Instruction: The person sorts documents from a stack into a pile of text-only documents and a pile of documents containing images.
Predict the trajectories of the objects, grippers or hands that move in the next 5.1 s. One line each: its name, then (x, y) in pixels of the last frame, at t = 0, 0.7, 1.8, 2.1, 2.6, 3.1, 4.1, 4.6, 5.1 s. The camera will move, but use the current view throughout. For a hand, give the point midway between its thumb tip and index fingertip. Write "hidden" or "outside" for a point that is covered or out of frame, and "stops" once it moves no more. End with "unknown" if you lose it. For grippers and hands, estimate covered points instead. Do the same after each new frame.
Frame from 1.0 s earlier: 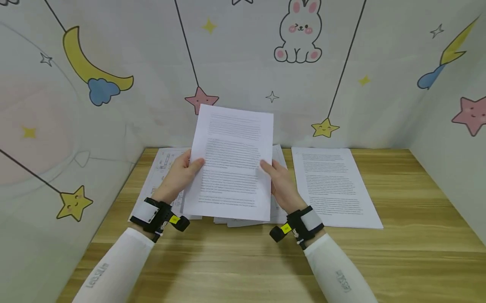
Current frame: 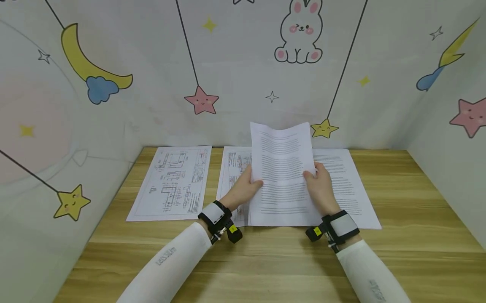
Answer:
text-only printed sheet: (283, 175) (303, 176) (326, 182) (327, 183) stops
left hand: (257, 171) (272, 174) (292, 182) (292, 182) (293, 192) (292, 193) (253, 166) (220, 165) (190, 167)
right hand: (303, 166) (327, 167) (350, 173) (351, 176) (350, 177) (350, 179) (312, 167) (278, 171) (252, 176)

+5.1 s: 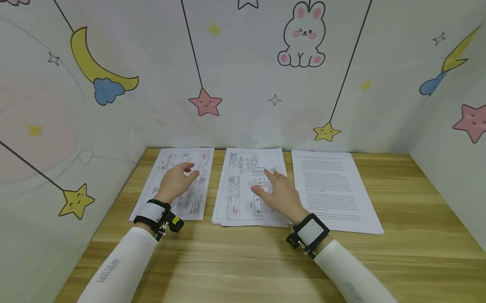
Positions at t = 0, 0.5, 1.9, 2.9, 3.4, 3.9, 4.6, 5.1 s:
sheet with technical drawing: (177, 183) (177, 183) (177, 182) (179, 182) (180, 177) (193, 173) (237, 170) (250, 171)
left hand: (192, 168) (167, 177) (159, 185) (162, 187) (163, 178) (173, 175) (216, 170) (223, 169)
right hand: (254, 178) (239, 183) (230, 191) (229, 192) (232, 187) (238, 175) (253, 169) (271, 168)

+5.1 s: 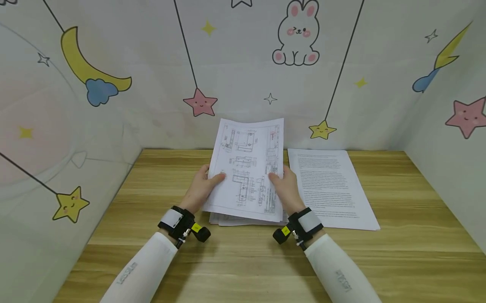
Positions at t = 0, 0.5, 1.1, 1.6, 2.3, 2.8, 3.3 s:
sheet with technical drawing: (247, 170) (253, 172) (256, 176) (255, 182) (253, 183) stops
left hand: (219, 169) (224, 171) (228, 174) (228, 181) (224, 188) stops
right hand: (267, 167) (273, 167) (277, 169) (272, 176) (274, 176) (273, 180) (266, 182)

